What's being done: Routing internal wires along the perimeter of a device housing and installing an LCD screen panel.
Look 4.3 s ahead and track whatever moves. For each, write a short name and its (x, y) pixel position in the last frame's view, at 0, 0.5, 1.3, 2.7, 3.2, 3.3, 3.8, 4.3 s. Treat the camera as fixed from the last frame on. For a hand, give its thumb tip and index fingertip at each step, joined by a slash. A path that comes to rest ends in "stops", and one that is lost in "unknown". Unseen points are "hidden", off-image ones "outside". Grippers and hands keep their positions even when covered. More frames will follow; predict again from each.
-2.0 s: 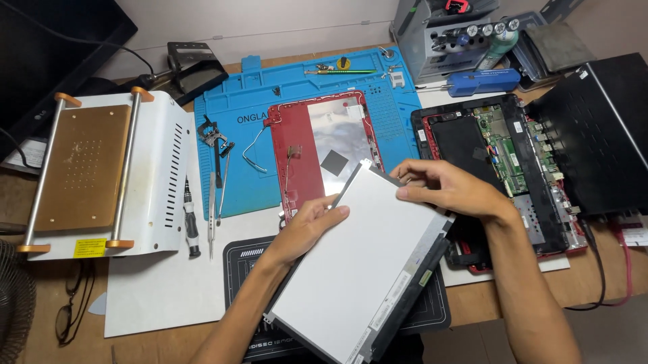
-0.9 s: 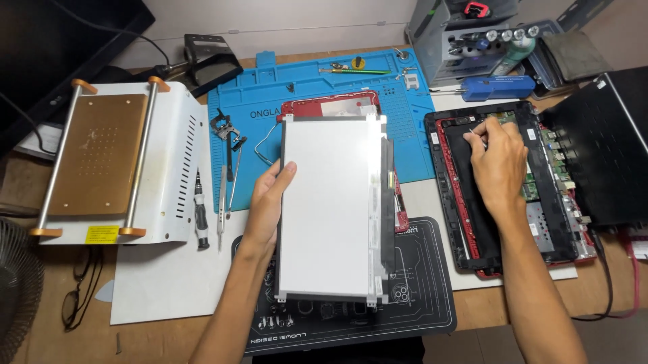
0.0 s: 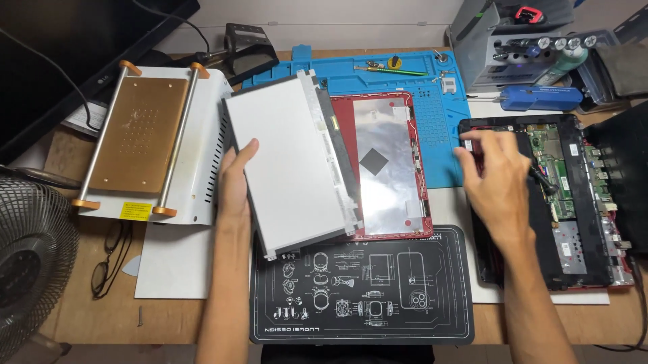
LCD screen panel: (291, 165) (272, 154) (283, 170) (279, 169) (272, 168) (273, 169) (271, 172) (263, 173)
left hand: (257, 142)/(263, 131) (239, 121)/(230, 100) (244, 138)/(239, 118) (242, 138)/(236, 116) (243, 137)/(237, 115) (243, 137)/(237, 116) (236, 142)/(229, 118) (239, 141)/(232, 113)
right hand: (457, 152)/(465, 139) (347, 141)/(355, 148) (334, 143)/(333, 138) (330, 149)/(335, 141) (331, 149)/(326, 137) (329, 150)/(324, 134) (329, 152)/(326, 142) (327, 147)/(325, 138)

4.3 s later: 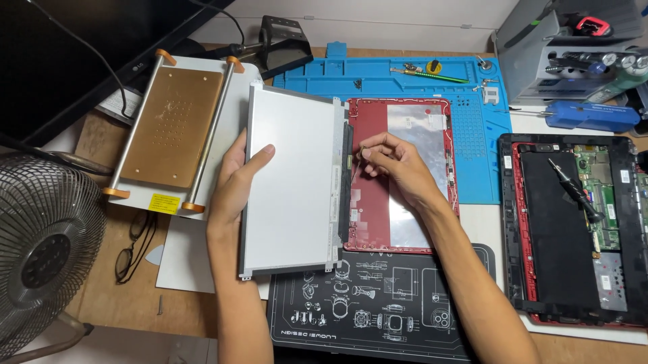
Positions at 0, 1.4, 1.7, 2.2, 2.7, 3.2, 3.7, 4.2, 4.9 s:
left hand: (275, 147)/(268, 116) (280, 137)/(275, 107) (282, 138)/(277, 107) (281, 140)/(279, 112) (282, 140)/(279, 112) (282, 143)/(282, 118) (279, 143)/(271, 114) (280, 146)/(272, 116) (282, 146)/(276, 119)

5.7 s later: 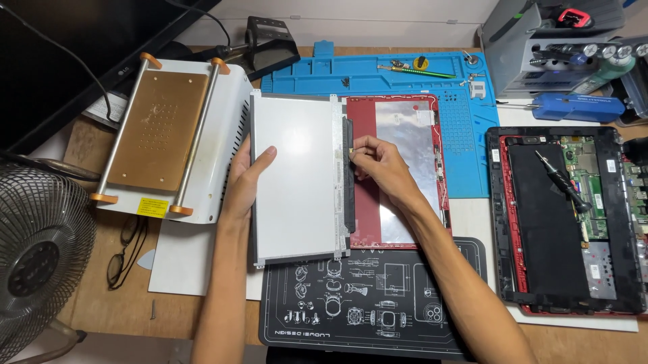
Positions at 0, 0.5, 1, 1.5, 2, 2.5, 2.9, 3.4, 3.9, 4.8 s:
LCD screen panel: (301, 177) (302, 177) (299, 176) (301, 176) (303, 176) (306, 175) (308, 174) (307, 173) (310, 172) (313, 171)
left hand: (274, 146)/(269, 117) (273, 145)/(268, 116) (269, 143)/(266, 118) (270, 144)/(265, 119) (263, 141)/(266, 121) (262, 142)/(269, 123) (262, 142)/(270, 127) (262, 140)/(271, 127) (267, 141)/(275, 125) (266, 143)/(279, 129)
right hand: (350, 161)/(346, 153) (350, 159)/(347, 153) (357, 152)/(345, 143) (345, 155)/(347, 145) (342, 155)/(350, 146) (342, 150)/(357, 143) (342, 152)/(346, 150) (340, 154)/(342, 155) (337, 157)/(340, 156) (336, 157)/(334, 154)

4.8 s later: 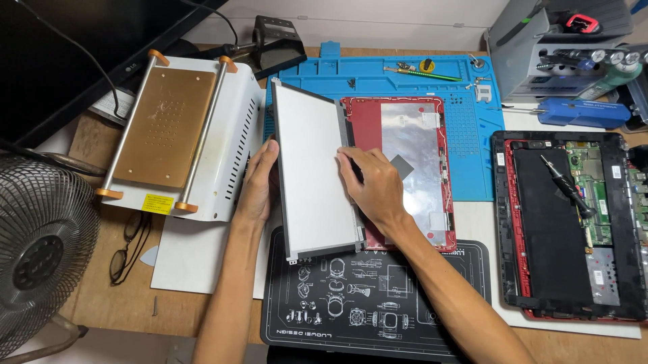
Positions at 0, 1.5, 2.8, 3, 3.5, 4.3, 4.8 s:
LCD screen panel: (318, 170) (413, 164) (412, 165) (409, 164) (400, 169) stops
left hand: (273, 141)/(285, 128) (377, 182)/(386, 159) (371, 178)/(380, 155) (370, 178)/(380, 155) (380, 201)/(383, 162) (376, 236)/(388, 173) (376, 239)/(386, 174)
right hand: (342, 156)/(340, 153) (448, 130)/(396, 125) (463, 133)/(436, 128) (465, 127)/(430, 119) (446, 139)/(418, 129) (458, 137)/(443, 131) (454, 138)/(441, 136)

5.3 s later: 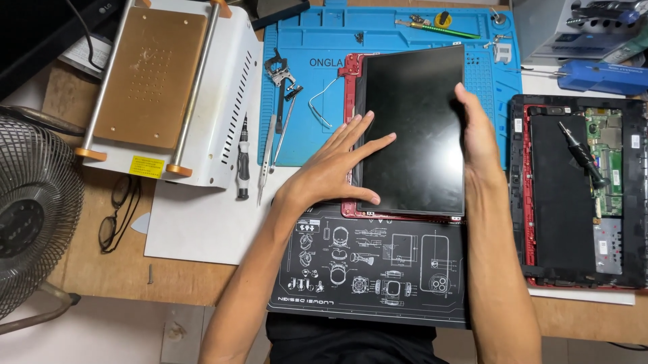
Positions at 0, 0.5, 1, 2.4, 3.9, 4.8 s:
LCD screen panel: (410, 132) (407, 132) (403, 133) (400, 140) (397, 152) (395, 156)
red laptop lid housing: (401, 136) (401, 136) (401, 136) (400, 140) (396, 153) (393, 156)
left hand: (382, 209)/(394, 140) (380, 210)/(391, 143) (380, 211)/(390, 143) (349, 118)/(346, 99) (371, 151)/(382, 143) (356, 141)/(365, 133)
right hand: (461, 84)/(439, 91) (434, 106)/(463, 81) (425, 110)/(453, 89) (451, 121)/(460, 124) (444, 131)/(462, 145) (439, 131)/(456, 137)

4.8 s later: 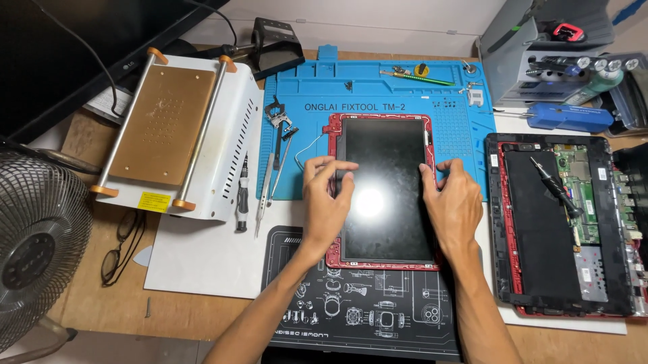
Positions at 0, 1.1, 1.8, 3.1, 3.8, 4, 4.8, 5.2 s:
LCD screen panel: (385, 190) (387, 194) (388, 198) (385, 167) (384, 166) (385, 165) (381, 158) (381, 158)
red laptop lid housing: (382, 191) (384, 196) (385, 201) (384, 172) (384, 170) (384, 170) (381, 163) (381, 163)
left hand: (348, 178)/(356, 170) (335, 169)/(334, 157) (340, 185)/(322, 203) (353, 201)/(346, 200) (354, 208)/(348, 200) (359, 224)/(355, 210) (389, 207)/(394, 203) (387, 199)/(393, 193)
right hand: (424, 167)/(440, 172) (427, 165)/(439, 174) (408, 248)/(415, 221) (396, 222)/(395, 213) (396, 221)/(402, 212) (394, 221)/(401, 214) (393, 213)/(401, 206) (395, 215)/(402, 203)

